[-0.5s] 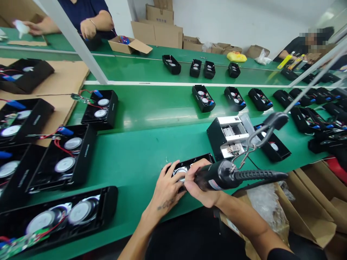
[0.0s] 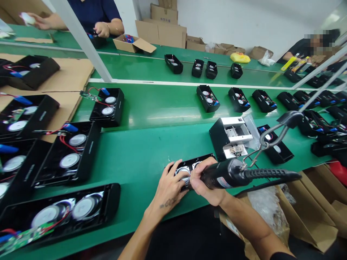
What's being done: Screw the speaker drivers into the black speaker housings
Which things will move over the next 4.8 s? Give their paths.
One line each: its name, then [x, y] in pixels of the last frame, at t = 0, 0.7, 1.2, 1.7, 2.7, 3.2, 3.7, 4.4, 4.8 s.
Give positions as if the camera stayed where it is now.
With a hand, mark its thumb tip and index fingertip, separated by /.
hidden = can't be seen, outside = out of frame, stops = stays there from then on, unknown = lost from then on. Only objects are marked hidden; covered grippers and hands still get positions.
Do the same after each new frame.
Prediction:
black electric screwdriver: [221, 175] [272, 162] [320, 148] [292, 146] hidden hidden [212, 185] [283, 167] [277, 169]
left hand: [187, 185]/[191, 179] [187, 186]/[184, 186] [183, 179]/[182, 184] [184, 180]/[182, 183] [186, 185]/[189, 182] [185, 183]/[191, 178] [185, 186]/[188, 182] [227, 184]/[226, 180] [220, 181]/[225, 183]
right hand: [191, 179]/[197, 172] [244, 163]/[250, 154] [299, 135]/[307, 136] [268, 139]/[271, 137] unknown

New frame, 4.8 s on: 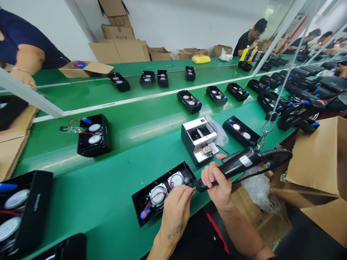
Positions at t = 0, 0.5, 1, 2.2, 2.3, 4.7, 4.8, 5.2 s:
black electric screwdriver: [229, 168] [229, 169] [232, 172] [234, 170] [232, 171] [214, 147] stops
black speaker housing with two drivers: [164, 192] [164, 192] [164, 192] [164, 192] [164, 192] [159, 109] stops
black speaker housing with two drivers: [94, 135] [94, 135] [94, 135] [94, 135] [94, 135] [94, 135] [93, 114] [72, 153]
left hand: [190, 193]/[196, 193] [169, 195]/[170, 196] [170, 196]/[171, 197] [175, 195]/[173, 195] [175, 195]/[174, 195] [144, 126]/[138, 123] [132, 138]/[125, 135] [133, 164]/[134, 159]
right hand: [214, 168]/[215, 161] [222, 165]/[220, 162] [221, 167]/[222, 161] [210, 172]/[214, 161] [205, 174]/[209, 163] unknown

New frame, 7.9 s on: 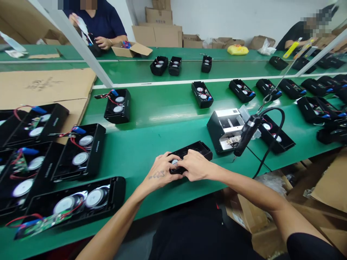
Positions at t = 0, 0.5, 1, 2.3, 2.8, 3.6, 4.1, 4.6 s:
black electric screwdriver: [247, 135] [247, 132] [255, 143] [210, 157] [234, 143] [266, 125] [267, 150] hidden
black speaker housing with two drivers: [188, 158] [188, 167] [186, 164] [188, 163] [190, 163] [187, 161] [185, 164] [184, 165]
left hand: [181, 175]/[181, 173] [177, 180]/[179, 180] [175, 177]/[178, 178] [186, 177]/[187, 173] [182, 174]/[188, 167] [189, 175]/[189, 169] [196, 170]/[195, 170] [196, 171]/[195, 170]
right hand: [182, 173]/[178, 168] [231, 146]/[243, 136] [243, 141]/[248, 141] [179, 165]/[185, 154] unknown

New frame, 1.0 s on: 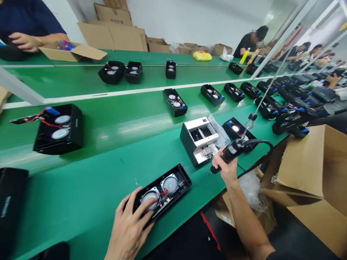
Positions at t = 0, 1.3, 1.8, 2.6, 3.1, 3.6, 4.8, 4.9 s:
black electric screwdriver: [228, 155] [180, 193] [206, 166] [233, 136] [238, 168] hidden [214, 182] [216, 175]
left hand: [149, 214]/[152, 213] [163, 208]/[163, 203] [157, 208]/[164, 196] [165, 208]/[164, 200] [172, 198]/[172, 197] stops
right hand: [216, 155]/[221, 154] [138, 221]/[147, 198] unknown

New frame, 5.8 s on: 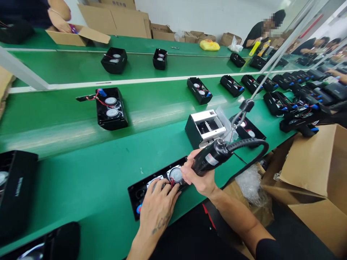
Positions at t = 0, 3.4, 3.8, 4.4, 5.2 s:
black electric screwdriver: [208, 159] [224, 142] stops
black speaker housing with two drivers: [161, 186] [163, 94] stops
black speaker housing with two drivers: [112, 108] [112, 108] [126, 121] [156, 207] [134, 206]
left hand: [177, 188]/[178, 185] [148, 109]/[142, 103] [135, 140]/[136, 134] [137, 219]/[143, 210] [138, 206]/[138, 198]

